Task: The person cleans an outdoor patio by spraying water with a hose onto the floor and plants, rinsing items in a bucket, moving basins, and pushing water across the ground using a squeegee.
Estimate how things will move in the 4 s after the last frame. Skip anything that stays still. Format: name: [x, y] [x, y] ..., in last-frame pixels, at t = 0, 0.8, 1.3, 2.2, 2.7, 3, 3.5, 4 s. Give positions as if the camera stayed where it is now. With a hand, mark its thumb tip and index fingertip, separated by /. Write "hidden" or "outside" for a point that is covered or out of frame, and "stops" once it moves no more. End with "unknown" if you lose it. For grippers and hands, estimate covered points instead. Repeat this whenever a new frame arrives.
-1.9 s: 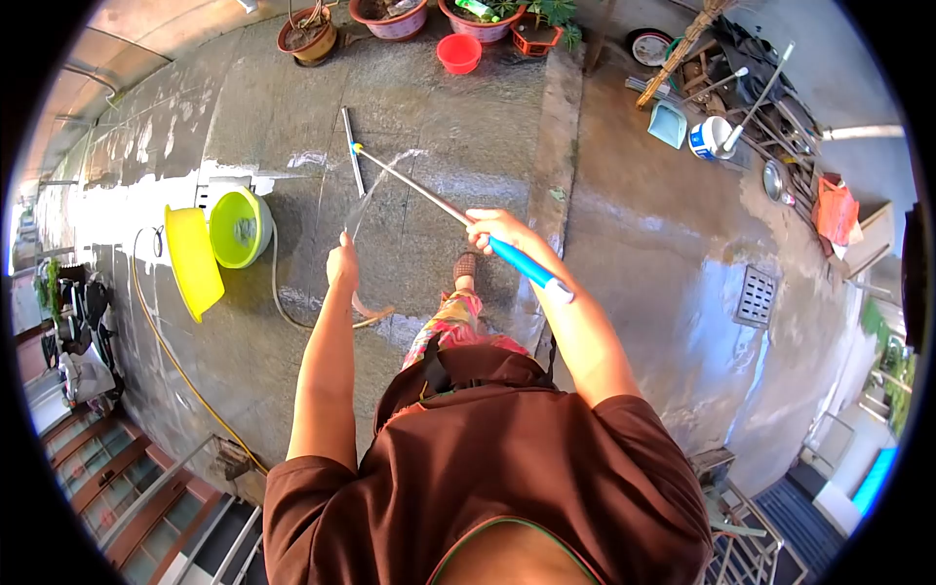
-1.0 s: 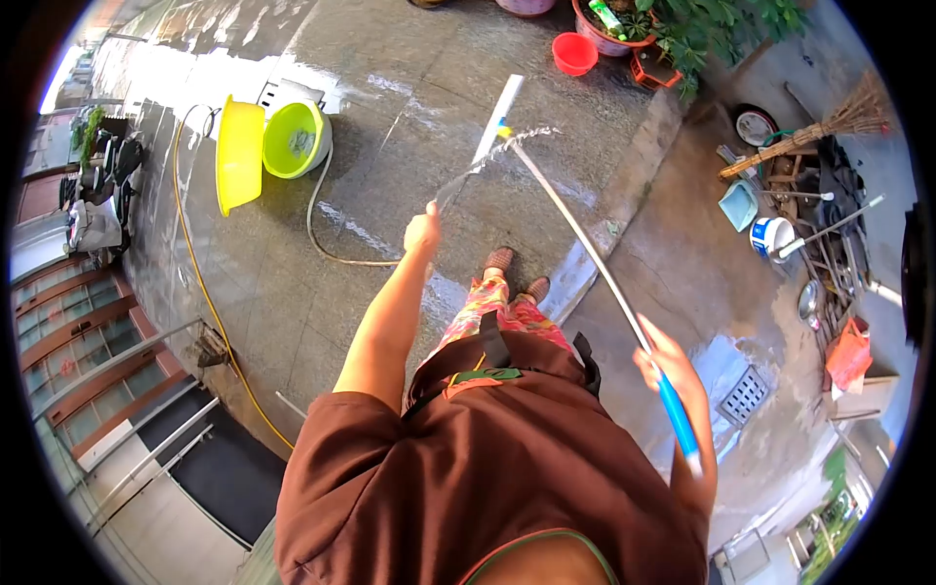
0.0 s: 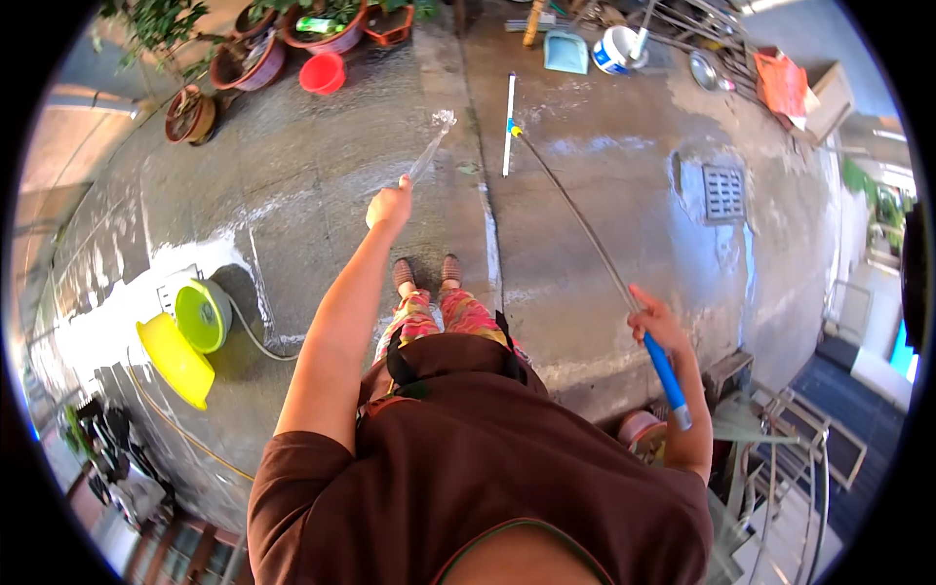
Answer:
long squeegee with blue grip: [588, 231] [561, 195] [545, 163] [526, 340] [516, 307] [503, 333] [501, 283] [492, 278]
long white and yellow water hose: [281, 357] [405, 268] [410, 261] [421, 292] [397, 284] [393, 287] [401, 285] [399, 281]
left hand: [405, 176]/[393, 201] [409, 180]/[398, 207] [410, 180]/[399, 206] [454, 243]/[431, 246] [403, 224]/[383, 242] [395, 210]/[379, 234] stops
right hand: [634, 321]/[632, 290] [558, 266]/[565, 241] [538, 210]/[547, 189] [490, 441]/[505, 422] [498, 394]/[506, 368] [482, 428]/[495, 404] [487, 350]/[502, 325] [487, 350]/[497, 327]

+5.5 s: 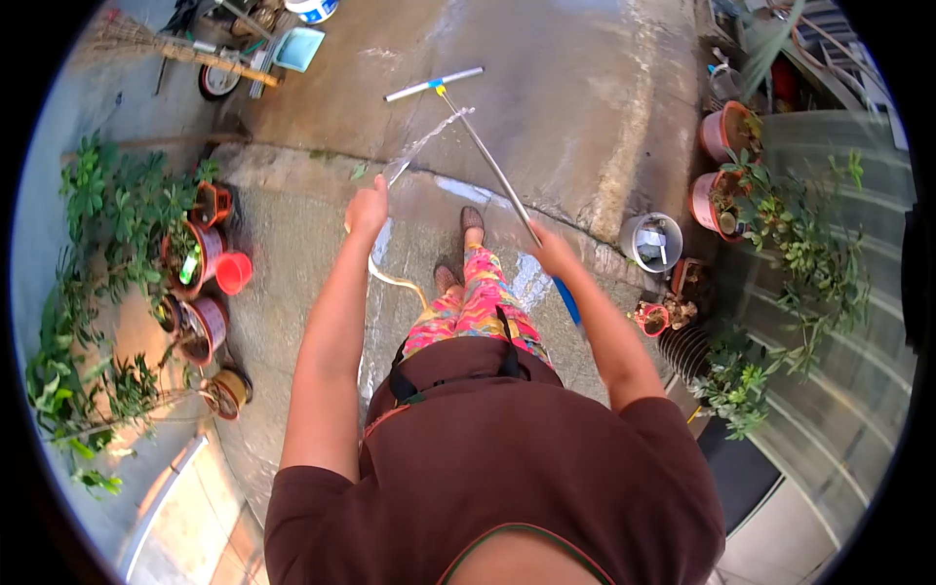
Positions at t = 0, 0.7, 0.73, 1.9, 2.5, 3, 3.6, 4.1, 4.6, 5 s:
long squeegee with blue grip: [494, 168] [614, 166] [619, 165] [671, 246] [665, 238] [681, 184] [688, 195] [558, 153] [424, 237] [407, 407]
long white and yellow water hose: [402, 282] [486, 212] [493, 209] [588, 216] [588, 209] [558, 179] [534, 201] [443, 220] [422, 368] [533, 439]
left hand: [379, 178]/[372, 203] [518, 84]/[491, 103] [528, 85]/[500, 102] [643, 148]/[621, 150] [636, 137]/[615, 142] [609, 116]/[586, 123] [578, 112]/[554, 121] [414, 139]/[408, 164] [353, 409]/[376, 412] [503, 508]/[513, 499]
right hand: [532, 248]/[530, 219] [619, 244]/[626, 227] [623, 245]/[630, 228] [647, 335]/[660, 320] [643, 334]/[657, 320] [668, 242]/[674, 234] [666, 241]/[678, 231] [602, 235]/[593, 208] [552, 255]/[512, 223] [514, 360]/[467, 356]

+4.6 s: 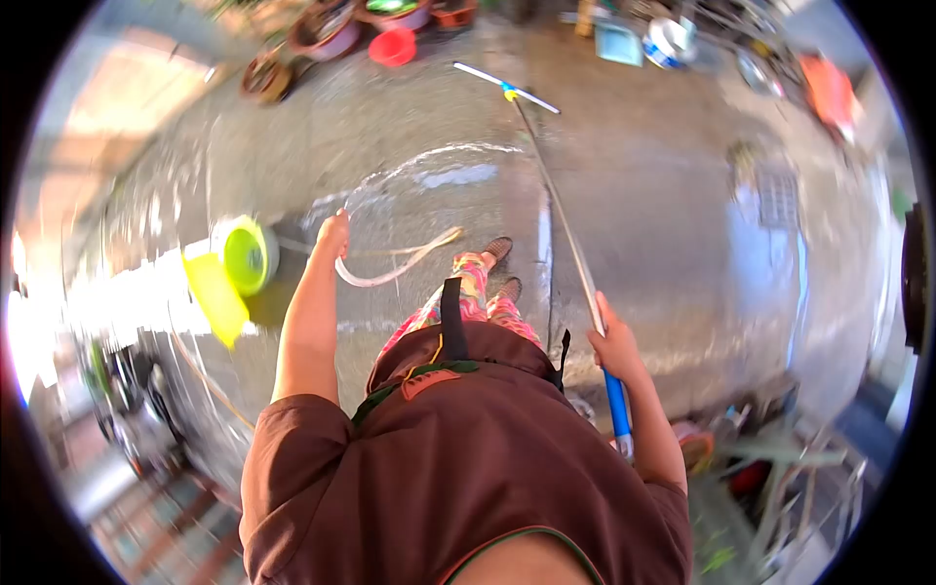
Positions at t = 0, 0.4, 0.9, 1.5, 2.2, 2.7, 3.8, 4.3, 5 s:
long squeegee with blue grip: [566, 227] [431, 243] [329, 349] [321, 385] [286, 371] [280, 349] [190, 340] [195, 308] [199, 313]
long white and yellow water hose: [409, 263] [374, 395] [353, 457] [425, 441] [329, 464] [298, 452] [265, 458] [225, 428] [206, 420]
left hand: [341, 210]/[347, 235] [286, 398]/[301, 404] [335, 513]/[338, 508] [462, 511]/[459, 508] [332, 521]/[334, 510] [292, 501]/[300, 496] [248, 481]/[254, 481] [224, 459]/[227, 457] [210, 452]/[212, 449]
right hand: [595, 335]/[603, 294] [509, 344]/[489, 302] [336, 376]/[319, 367] [279, 394]/[276, 395] [267, 384]/[258, 387] [255, 361]/[249, 363] [176, 360]/[170, 358] [174, 311]/[172, 309] [186, 325]/[183, 326]

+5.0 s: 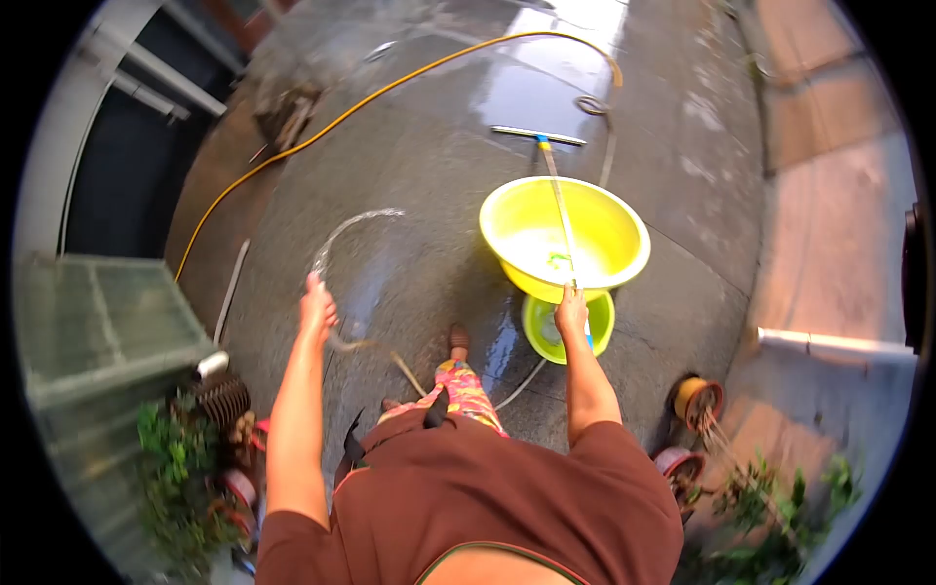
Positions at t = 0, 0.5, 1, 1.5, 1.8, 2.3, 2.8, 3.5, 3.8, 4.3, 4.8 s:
long white and yellow water hose: [383, 350] [335, 370] [276, 384] [258, 403] [305, 395] [305, 481] [303, 490] [280, 502] [272, 494] [297, 560] outside
left hand: [315, 272]/[319, 304] [254, 295]/[279, 292] [220, 385]/[237, 378] [261, 490]/[272, 489] [272, 480]/[282, 482] [273, 485]/[281, 481] [312, 532]/[319, 532] [286, 531]/[294, 531] [291, 540]/[295, 537] [313, 553]/[320, 551] [325, 574]/[329, 573]
right hand: [561, 304]/[566, 284] [263, 310]/[261, 318] [228, 276]/[241, 299] [173, 297]/[192, 288] [272, 300]/[293, 292] [247, 432]/[257, 420] [247, 447]/[259, 437] [215, 462]/[224, 453] [209, 456]/[218, 444] [246, 542]/[247, 532] [244, 570]/[243, 562]

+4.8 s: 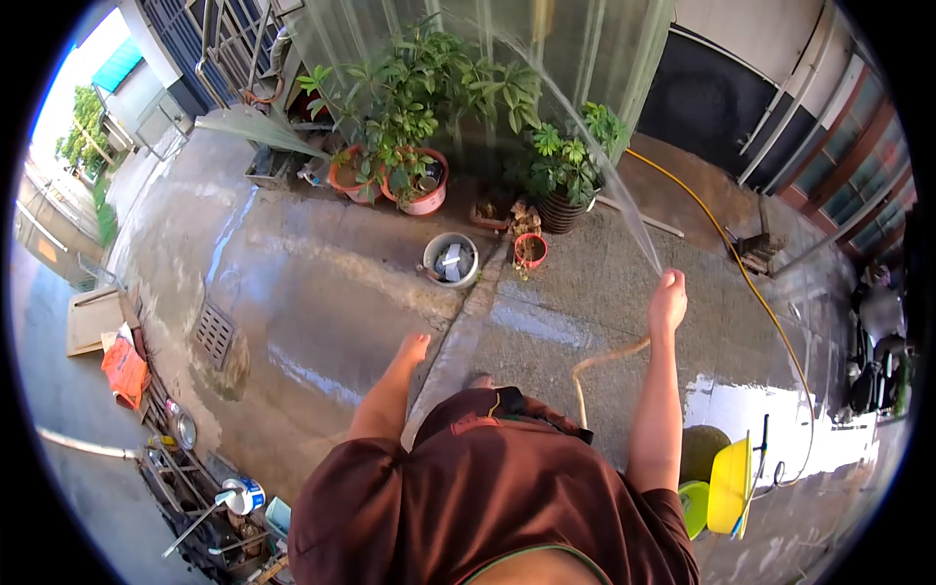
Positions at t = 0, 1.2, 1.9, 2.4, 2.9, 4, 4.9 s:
long white and yellow water hose: [588, 361] [541, 341] [540, 361] [536, 364] [538, 370] [540, 368] [558, 354]
left hand: [429, 339]/[426, 343] [389, 320]/[387, 327] [397, 322]/[398, 326] [411, 279]/[417, 291] [391, 303]/[394, 310] [373, 344]/[374, 351] [370, 346]/[371, 351]
right hand: [669, 275]/[667, 274] [613, 272]/[617, 267] [566, 292]/[570, 282] [540, 283]/[546, 274] [573, 295]/[579, 289] [612, 278]/[619, 273] [614, 262]/[625, 253]

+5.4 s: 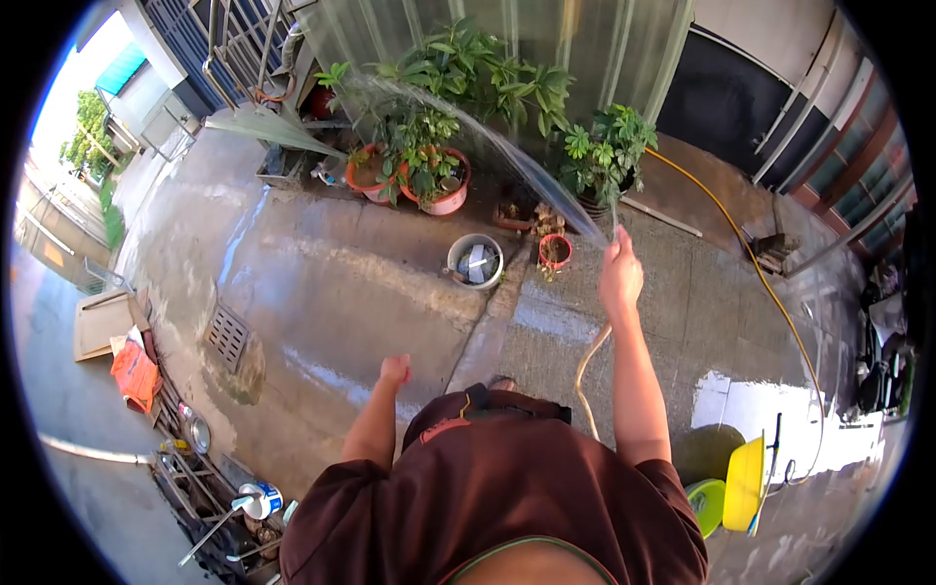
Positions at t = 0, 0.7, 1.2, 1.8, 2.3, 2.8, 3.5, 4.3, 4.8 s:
long white and yellow water hose: [584, 361] [595, 370] [580, 379] [597, 374] [589, 368] [588, 331] [585, 308] [649, 341] [648, 337]
left hand: [408, 355]/[409, 363] [408, 363]/[408, 374] [409, 366]/[409, 375] [419, 372]/[417, 380] [426, 371]/[423, 377] [435, 333]/[431, 342] [439, 311]/[435, 319] [488, 326]/[483, 337] [475, 354]/[472, 361]
right hand: [615, 245]/[623, 228] [625, 284]/[631, 273] [626, 300]/[630, 290] [657, 293]/[660, 283] [628, 290]/[632, 281] [611, 260]/[615, 252] [619, 241]/[623, 235] [723, 292]/[722, 294] [710, 284]/[706, 284]

